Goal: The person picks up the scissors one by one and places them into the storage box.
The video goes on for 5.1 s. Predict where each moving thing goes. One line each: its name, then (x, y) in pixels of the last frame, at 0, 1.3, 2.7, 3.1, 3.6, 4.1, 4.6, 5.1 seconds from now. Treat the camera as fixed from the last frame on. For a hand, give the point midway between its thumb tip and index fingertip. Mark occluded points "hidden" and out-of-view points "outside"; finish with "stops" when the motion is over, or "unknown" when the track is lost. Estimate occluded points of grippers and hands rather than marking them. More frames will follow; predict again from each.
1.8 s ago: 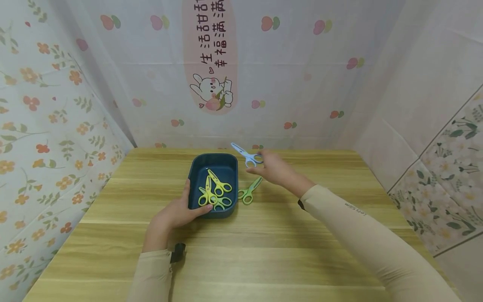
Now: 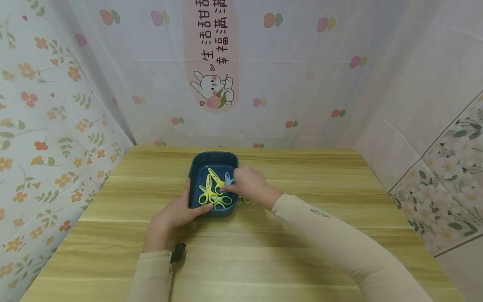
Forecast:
light green scissors: (247, 200) (248, 193) (257, 188) (259, 188) (260, 188) (260, 188) (262, 188) (259, 176)
right hand: (232, 192) (248, 179) (268, 198) (270, 199) (268, 194) (270, 196) (272, 199) (270, 186)

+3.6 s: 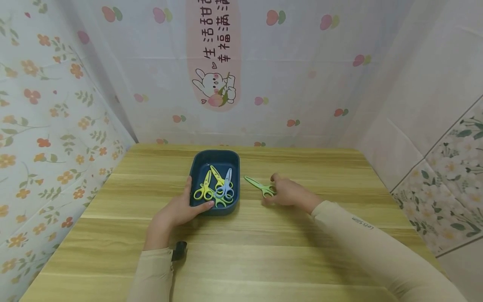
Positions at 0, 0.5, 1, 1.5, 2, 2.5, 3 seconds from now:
light green scissors: (261, 187) (262, 187) (264, 187) (261, 175) (247, 164) (233, 167) hidden
right hand: (269, 193) (271, 195) (274, 198) (271, 185) (256, 176) (240, 177) (235, 176)

